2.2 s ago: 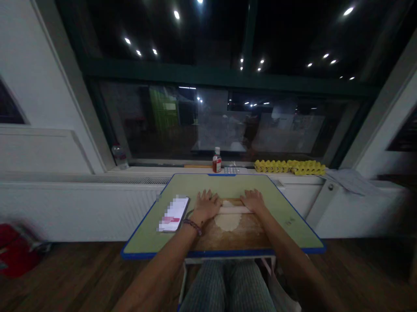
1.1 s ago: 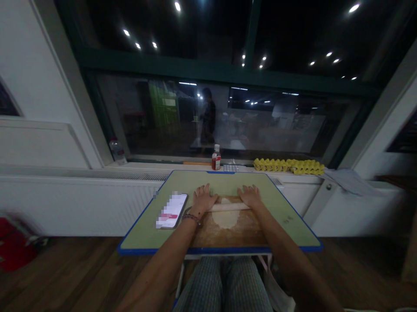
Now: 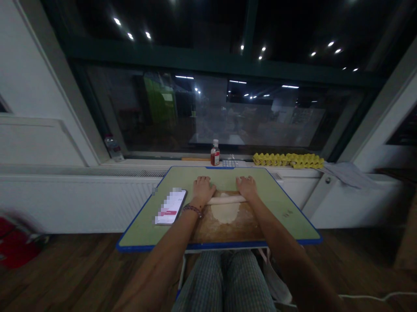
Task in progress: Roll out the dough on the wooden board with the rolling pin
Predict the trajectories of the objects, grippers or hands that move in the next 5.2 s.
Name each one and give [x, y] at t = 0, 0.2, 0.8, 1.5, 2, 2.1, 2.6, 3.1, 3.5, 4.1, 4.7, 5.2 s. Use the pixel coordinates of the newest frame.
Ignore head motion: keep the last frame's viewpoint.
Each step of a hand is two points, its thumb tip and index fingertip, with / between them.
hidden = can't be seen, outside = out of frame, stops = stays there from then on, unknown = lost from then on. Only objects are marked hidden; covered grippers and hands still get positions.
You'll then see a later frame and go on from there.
left hand: [213, 185]/[210, 181] [213, 187]/[211, 185] [221, 199]/[219, 194] [214, 185]/[211, 183] [217, 194]/[217, 190] [218, 194]/[217, 190] [216, 185]/[212, 182] [217, 185]/[212, 182] stops

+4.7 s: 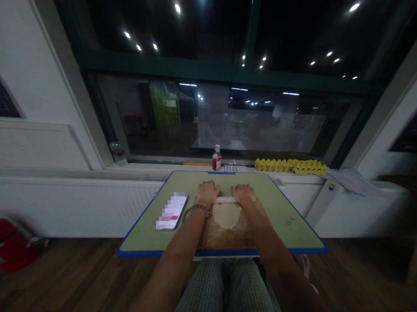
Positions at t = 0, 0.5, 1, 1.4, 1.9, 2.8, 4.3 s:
wooden rolling pin: [227, 200] [227, 200] [234, 196] [245, 187] [243, 186] stops
left hand: [218, 186]/[214, 187] [218, 188]/[214, 190] [225, 195]/[224, 184] [234, 232]/[241, 209] [232, 229]/[239, 210] [231, 212]/[236, 204] [228, 224]/[239, 209]

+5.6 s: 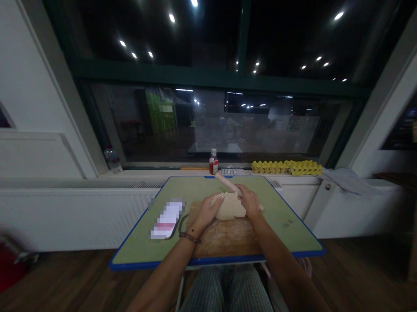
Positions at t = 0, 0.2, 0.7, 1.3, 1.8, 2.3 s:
wooden rolling pin: [237, 191] [237, 191] [237, 191] [239, 191] [231, 200] [223, 209]
flat sheet of dough: [229, 206] [227, 207] [227, 210] [225, 217] [223, 221] [223, 221]
left hand: [223, 198]/[226, 199] [222, 196]/[224, 193] [222, 197]/[224, 198] [221, 207]/[222, 200] [216, 198]/[219, 193] [212, 198]/[215, 189]
right hand: [236, 194]/[234, 187] [237, 195]/[234, 187] [235, 193]/[234, 187] [235, 192]/[235, 187] [226, 201]/[224, 194] [218, 213]/[217, 206]

